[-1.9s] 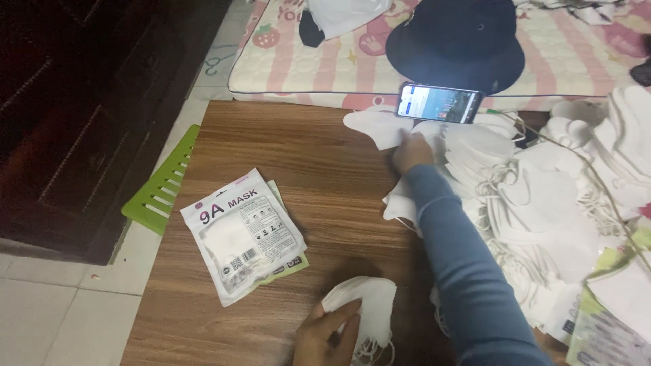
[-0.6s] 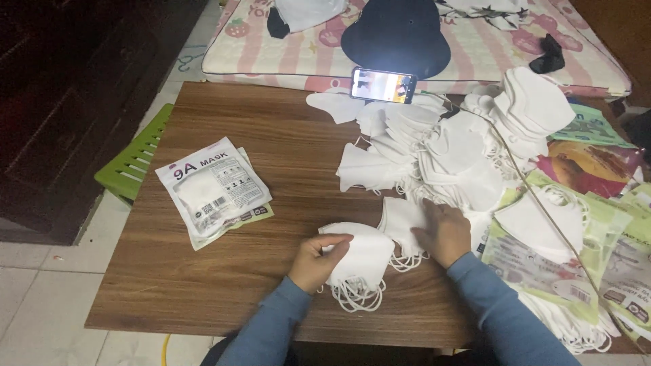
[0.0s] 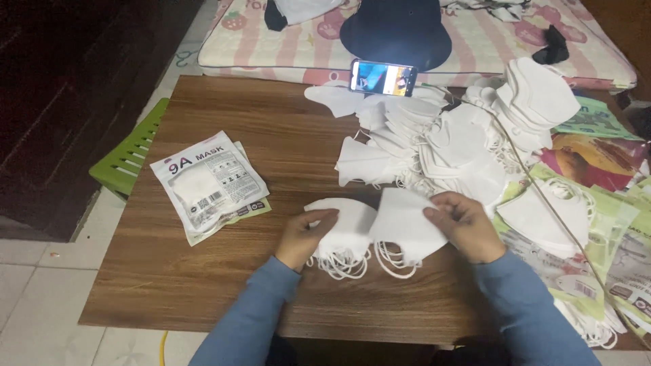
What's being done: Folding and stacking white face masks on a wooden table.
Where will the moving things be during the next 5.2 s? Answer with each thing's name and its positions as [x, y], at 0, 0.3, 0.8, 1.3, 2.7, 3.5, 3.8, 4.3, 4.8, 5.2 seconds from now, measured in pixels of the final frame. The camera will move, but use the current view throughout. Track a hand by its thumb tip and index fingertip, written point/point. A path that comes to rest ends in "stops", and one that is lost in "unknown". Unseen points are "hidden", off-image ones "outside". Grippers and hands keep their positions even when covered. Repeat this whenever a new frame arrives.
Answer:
stack of white face masks: [343, 230] [356, 243] [357, 246] [358, 249] [361, 255] [361, 252] [361, 253] [357, 249] [353, 251] [361, 255]
white face mask: [407, 224] [370, 244] [362, 247] [362, 250] hidden hidden hidden hidden hidden hidden
white face mask: hidden [402, 204] [402, 216] [402, 219] [380, 256] [367, 253] [367, 254] [362, 250] hidden hidden
white face mask: hidden hidden hidden hidden [404, 209] [403, 216] [403, 216] [412, 214] [394, 251] [379, 257]
left hand: [338, 213]/[334, 208] [352, 224]/[349, 223] [344, 227]/[343, 227] [348, 225]/[346, 228] [355, 234]/[355, 234] [346, 233]/[349, 233] [345, 235]/[347, 235] [342, 229]/[338, 230] [341, 230]/[343, 231] [353, 236]/[355, 235]
right hand: [425, 212]/[426, 204] [382, 232]/[380, 228] [412, 225]/[418, 201] [418, 223]/[415, 209] [391, 239]/[391, 237] [415, 226]/[420, 198] [416, 228]/[419, 201] [435, 209]/[433, 200] [403, 228]/[400, 225] [392, 236]/[389, 234]

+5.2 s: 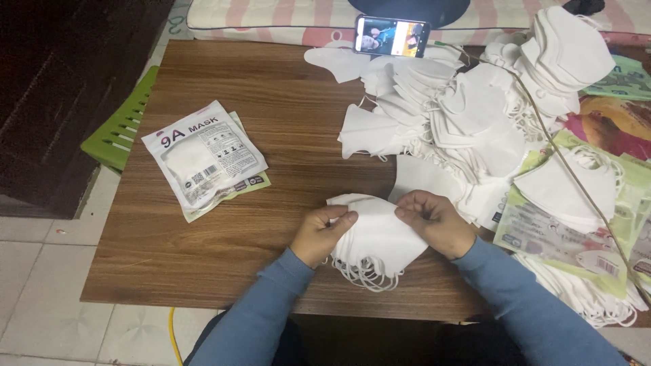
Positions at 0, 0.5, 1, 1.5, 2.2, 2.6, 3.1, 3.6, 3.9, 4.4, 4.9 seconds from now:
white face mask: [422, 178] [422, 178] [417, 185] [404, 223] [383, 236] [379, 236] stops
white face mask: hidden hidden hidden hidden [481, 107] [481, 107] [481, 107] [468, 105] [457, 181] [452, 182] [449, 189]
right hand: [397, 212]/[395, 210] [401, 201]/[399, 197] [434, 192]/[441, 169] [416, 201]/[411, 196] [396, 216]/[394, 214] [391, 217]/[391, 214] [485, 110]/[513, 107] [479, 116]/[486, 114] [469, 180]/[474, 169] [461, 176]/[465, 168] [466, 179]/[474, 162]

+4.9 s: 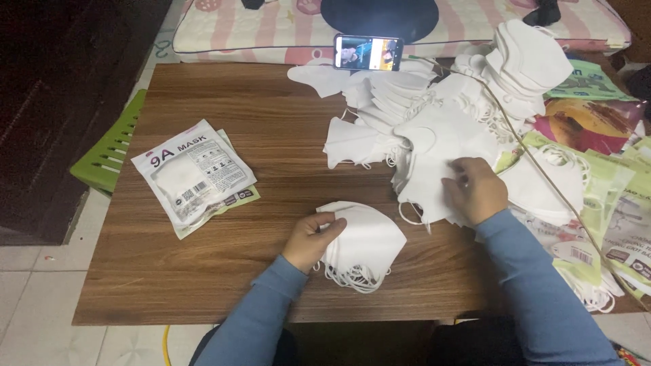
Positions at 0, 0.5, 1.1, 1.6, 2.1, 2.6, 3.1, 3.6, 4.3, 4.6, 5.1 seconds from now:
stack of white face masks: [361, 239] [365, 237] [364, 221] [352, 222] [356, 228] [358, 228] [357, 229] [358, 229] [360, 225] [357, 227] [347, 234]
white face mask: [366, 239] [369, 237] [368, 221] hidden hidden hidden hidden hidden hidden hidden hidden
white face mask: [427, 190] [423, 198] [434, 184] [402, 215] [381, 230] [379, 226] [378, 232] [375, 237] [363, 227] [362, 231] hidden
white face mask: [437, 134] [437, 134] [437, 134] [437, 134] [437, 134] [437, 134] [437, 134] [437, 134] [437, 134] [434, 138] [390, 205]
left hand: [344, 220]/[344, 221] [349, 217]/[348, 217] [348, 205]/[345, 203] [342, 201]/[345, 196] [351, 206]/[355, 201] [348, 208]/[353, 200] [347, 209]/[352, 203] [346, 208]/[352, 205] [340, 213]/[354, 202] [346, 217]/[353, 208] [345, 204]/[345, 199]
right hand: [447, 182]/[453, 165] [432, 196]/[440, 178] [451, 176]/[455, 168] [410, 199]/[415, 182] [389, 212]/[389, 203] [389, 205]/[391, 195] [388, 208]/[392, 202] [381, 221]/[383, 215] [450, 150]/[469, 136] [449, 154]/[455, 155] [411, 188]/[408, 178]

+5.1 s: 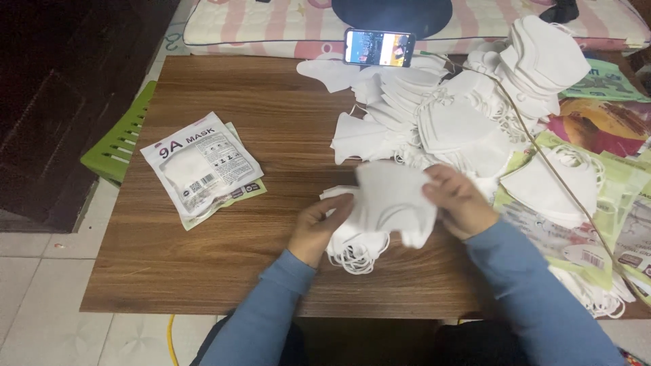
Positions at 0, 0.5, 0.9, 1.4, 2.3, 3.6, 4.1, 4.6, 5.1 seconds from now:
white face mask: [397, 201] [366, 223] [369, 229] [372, 239] [381, 241] [368, 236] stops
white face mask: [463, 136] [463, 136] [463, 136] [463, 136] [463, 136] [459, 129] [455, 143] [447, 138] [445, 137]
left hand: [351, 200]/[351, 195] [345, 203]/[351, 204] [356, 210]/[355, 212] [353, 205]/[358, 211] [361, 213]/[364, 214] [350, 210]/[350, 209] stops
right hand: [418, 185]/[415, 176] [388, 206]/[394, 187] [385, 210]/[388, 197] [375, 218]/[374, 205] [386, 216]/[385, 211] [435, 144]/[439, 129] [513, 158]/[496, 150] [452, 154]/[485, 131] [459, 155]/[480, 128]

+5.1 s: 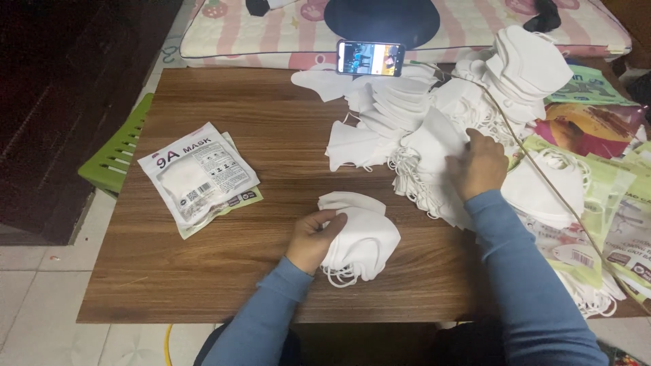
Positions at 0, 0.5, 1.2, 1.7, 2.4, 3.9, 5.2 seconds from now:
white face mask: [437, 142] [436, 145] [440, 146] [425, 179] [373, 233] [367, 233] [365, 234]
white face mask: hidden hidden hidden hidden [451, 153] [442, 157] [423, 162]
right hand: [452, 160]/[471, 134] [449, 157]/[470, 136] [469, 141]/[470, 131] [445, 162]/[441, 154] [381, 209]/[380, 207] [452, 166]/[465, 151] [442, 152]/[440, 145]

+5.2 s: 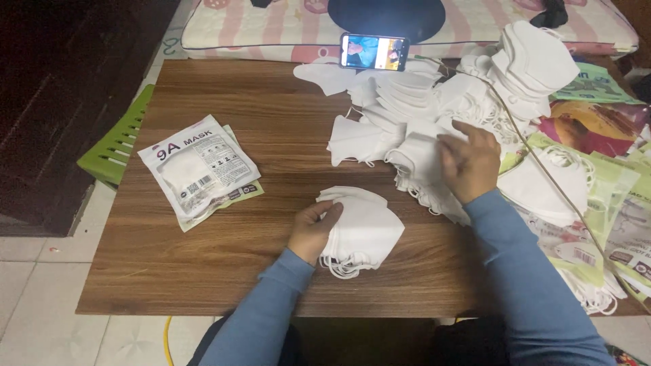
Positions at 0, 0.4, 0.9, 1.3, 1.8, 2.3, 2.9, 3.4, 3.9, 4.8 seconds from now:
stack of white face masks: [360, 226] [350, 227] [360, 232] [352, 228] [347, 221] [345, 217] [344, 224] [342, 220] stops
white face mask: [425, 158] [386, 221] [364, 234] [354, 227] hidden hidden hidden hidden hidden hidden
left hand: [340, 204]/[343, 204] [340, 201]/[343, 202] [347, 214]/[346, 210] [341, 229]/[347, 222] [342, 234]/[342, 227] [339, 232]/[340, 227] [340, 240]/[340, 229] [337, 235]/[339, 229] stops
right hand: [445, 148]/[443, 141] [386, 195]/[379, 192] [371, 161]/[366, 155] [337, 97]/[358, 68] [343, 81]/[365, 49] [345, 79]/[373, 56] [339, 86]/[351, 59] [337, 84]/[365, 57] [334, 86]/[357, 59] [337, 83]/[366, 59]

